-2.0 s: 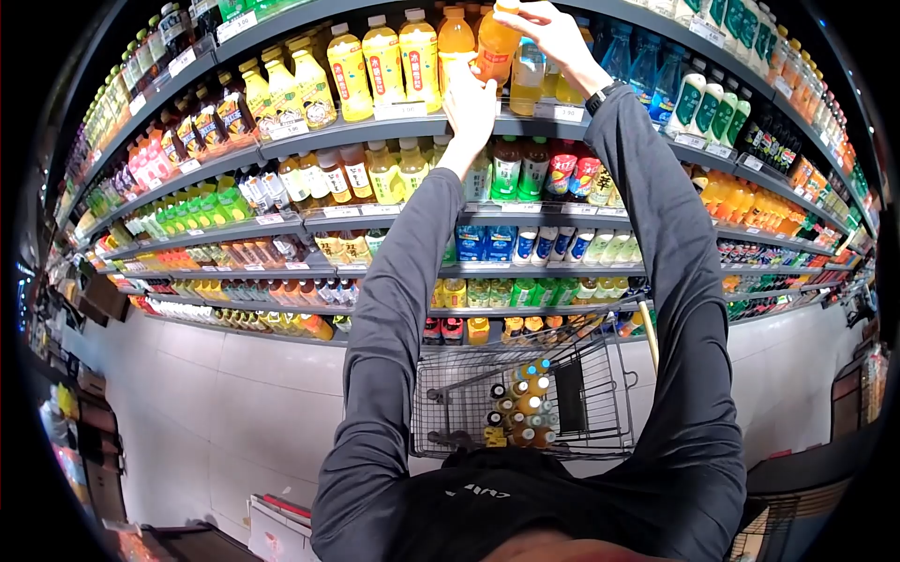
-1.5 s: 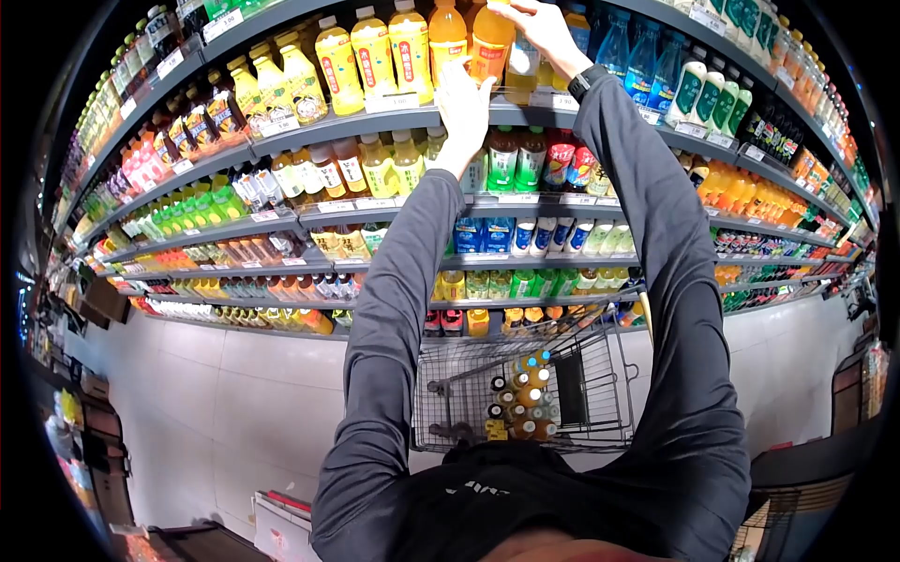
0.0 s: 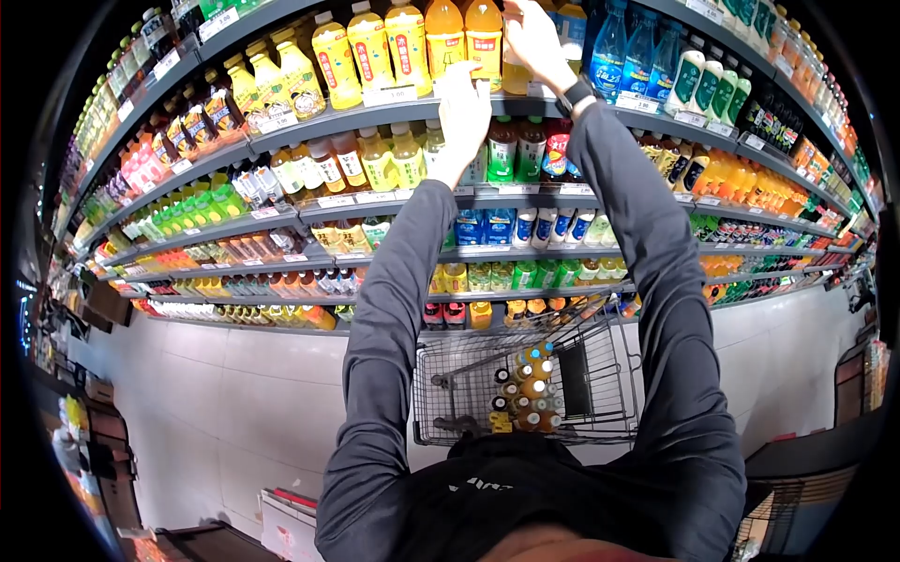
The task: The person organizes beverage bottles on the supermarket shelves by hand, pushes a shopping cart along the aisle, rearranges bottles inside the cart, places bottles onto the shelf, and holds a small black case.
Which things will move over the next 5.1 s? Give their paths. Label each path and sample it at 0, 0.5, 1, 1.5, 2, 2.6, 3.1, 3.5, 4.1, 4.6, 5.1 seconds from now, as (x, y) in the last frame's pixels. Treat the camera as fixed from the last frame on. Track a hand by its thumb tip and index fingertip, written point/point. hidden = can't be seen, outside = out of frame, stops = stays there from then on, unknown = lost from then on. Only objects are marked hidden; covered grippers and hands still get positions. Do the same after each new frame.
left hand: (485, 83)/(476, 71) (502, 322)/(502, 322) (509, 394)/(506, 394) (485, 404)/(487, 412) (470, 412)/(475, 416) (467, 417)/(470, 423) (468, 425)/(472, 429) (471, 433)/(472, 432) stops
right hand: (504, 21)/(506, 2) (540, 327)/(531, 327) (535, 388)/(527, 391) (527, 396)/(521, 400) (532, 394)/(525, 395) (531, 394)/(524, 398) (531, 399)/(524, 401) (529, 402)/(522, 405) (530, 401)/(525, 405) (537, 411)/(531, 416) (538, 410)/(532, 414)

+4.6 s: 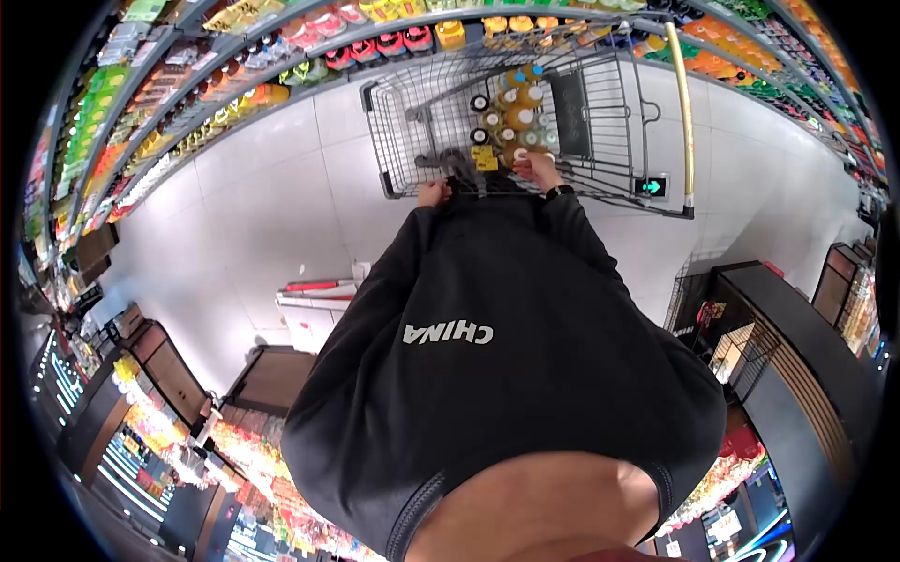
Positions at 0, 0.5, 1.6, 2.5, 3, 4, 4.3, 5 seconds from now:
left hand: (443, 176)/(447, 181) (441, 176)/(445, 179) (444, 173)/(446, 176) (443, 178)/(443, 177) (452, 171)/(453, 171) (473, 89)/(459, 66) (471, 119)/(465, 92) (473, 140)/(468, 142)
right hand: (524, 150)/(517, 154) (524, 148)/(517, 152) (526, 141)/(519, 146) (514, 99)/(518, 89) (503, 97)/(509, 90) (530, 88)/(532, 75) (537, 87)/(535, 97) (501, 90)/(508, 87)

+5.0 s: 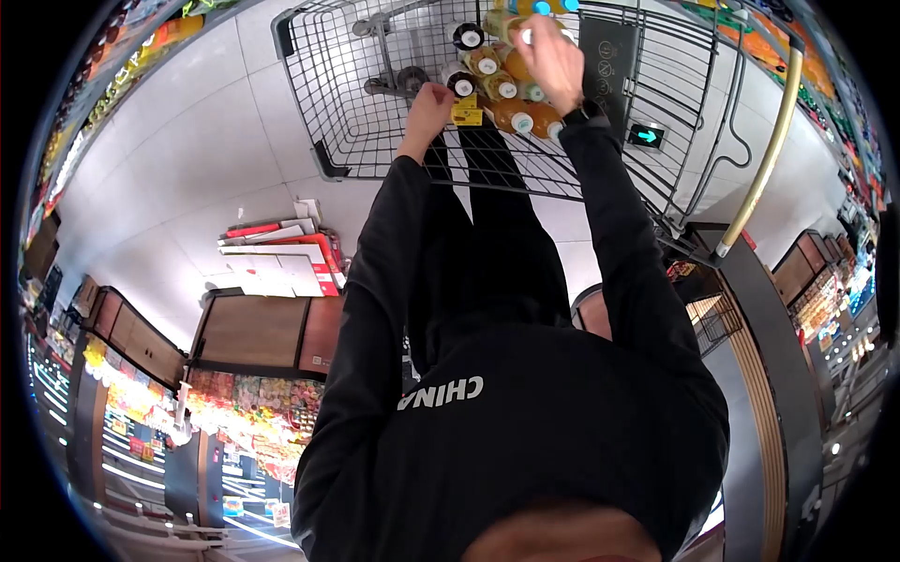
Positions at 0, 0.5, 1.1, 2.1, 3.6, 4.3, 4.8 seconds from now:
white-capped bottle with pale green label: (501, 87) (501, 87) (501, 68) (520, 78) (494, 82) stops
dark drink bottle with white cap: (464, 35) (464, 35) (464, 35) (464, 35) (421, 29) (437, 34) (457, 52)
left hand: (452, 92)/(444, 90) (432, 108)/(428, 108) (419, 100)/(418, 99) (428, 92)/(425, 90) (411, 15)/(381, 27) (452, 43)/(446, 22) (467, 62)/(464, 31)
right hand: (517, 32)/(530, 30) (495, 46)/(506, 40) (513, 78)/(530, 71) (581, 81)/(579, 102) (501, 84)/(507, 87) (516, 82)/(518, 83) (551, 12)/outside

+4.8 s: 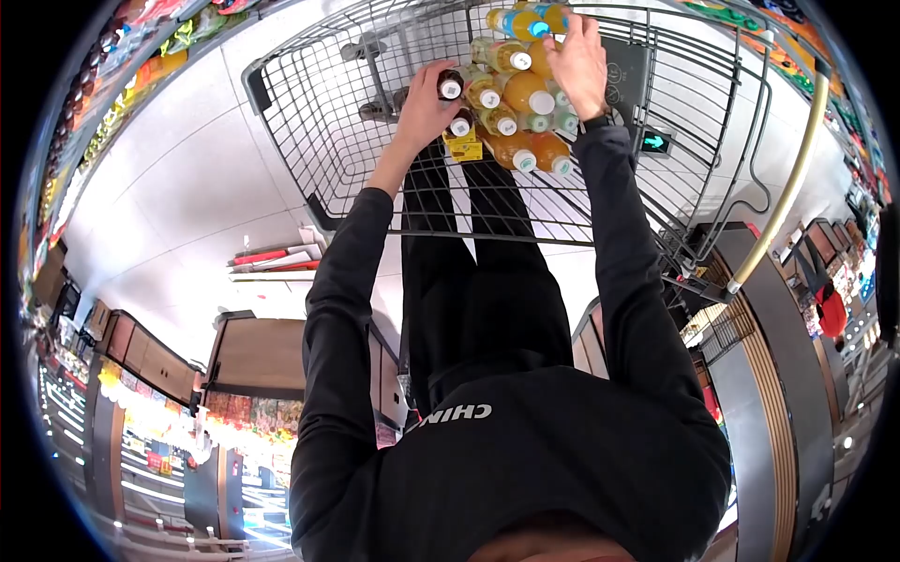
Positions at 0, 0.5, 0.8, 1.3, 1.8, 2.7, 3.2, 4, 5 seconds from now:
yellow drink bottle with blue cap and label: (554, 17) (562, 20) (631, 55) (827, 454) hidden hidden hidden hidden hidden
left hand: (461, 99)/(454, 64) (452, 118)/(439, 92) (479, 153)/(476, 129) unknown
right hand: (551, 36)/(567, 17) (569, 26)/(575, 12) (681, 77)/(684, 72) unknown

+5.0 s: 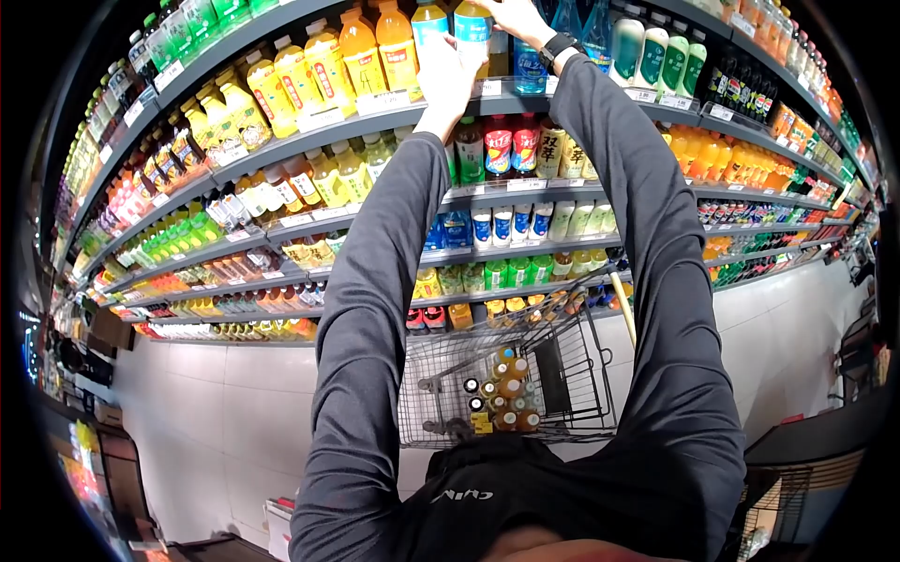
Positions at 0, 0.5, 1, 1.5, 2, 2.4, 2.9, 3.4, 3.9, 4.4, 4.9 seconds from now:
yellow drink bottle with blue cap and label: (472, 31) (465, 32) (465, 35) (464, 47) stops
yellow drink bottle with blue cap and label: (506, 357) (506, 357) (506, 357) (506, 357) (506, 357) (506, 357) (504, 356) (501, 354) (507, 342) (515, 319) (519, 286)
left hand: (488, 58)/(453, 46) (484, 55)/(451, 44) (476, 58)/(455, 47) (499, 176)/(501, 169) (481, 353)/(480, 351) (476, 361)/(474, 361) (490, 361)/(497, 348) (497, 362)/(499, 347) (504, 357)/(505, 338) (511, 345)/(504, 324) (509, 322)/(501, 297)
right hand: outside (460, 0)/(467, 13) (457, 11)/(461, 19) (522, 108)/(521, 94) (504, 382)/(503, 382) (513, 367)/(515, 365) (509, 354)/(512, 342) (503, 356)/(500, 345) (509, 341)/(513, 333) (529, 309)/(534, 300) (552, 250)/(543, 241)

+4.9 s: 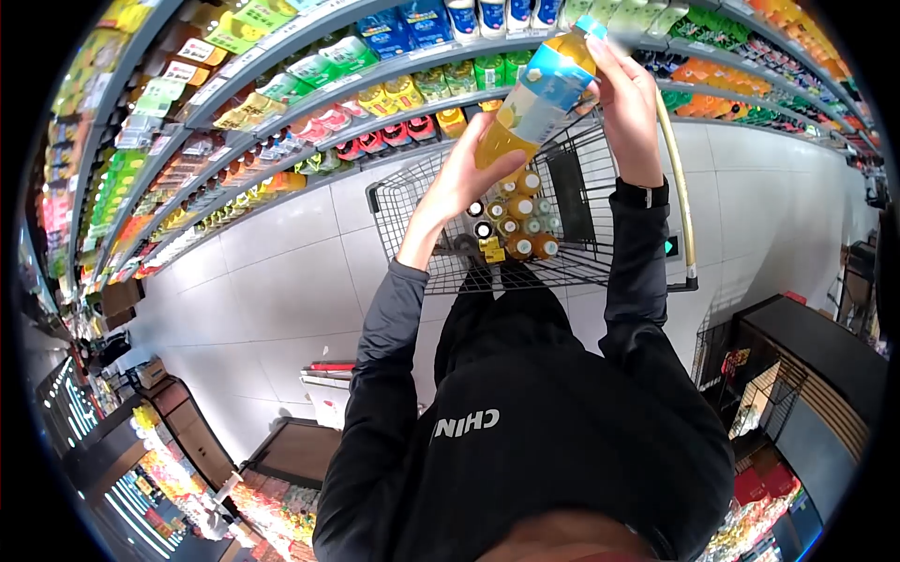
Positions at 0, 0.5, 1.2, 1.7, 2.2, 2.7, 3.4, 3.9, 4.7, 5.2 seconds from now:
yellow drink bottle with blue cap and label: (540, 98) (557, 85) outside hidden hidden hidden hidden hidden hidden hidden
left hand: (525, 156)/(508, 114) (541, 162)/(517, 104) (539, 48)/outside unknown
right hand: (597, 45)/(577, 29) outside unknown

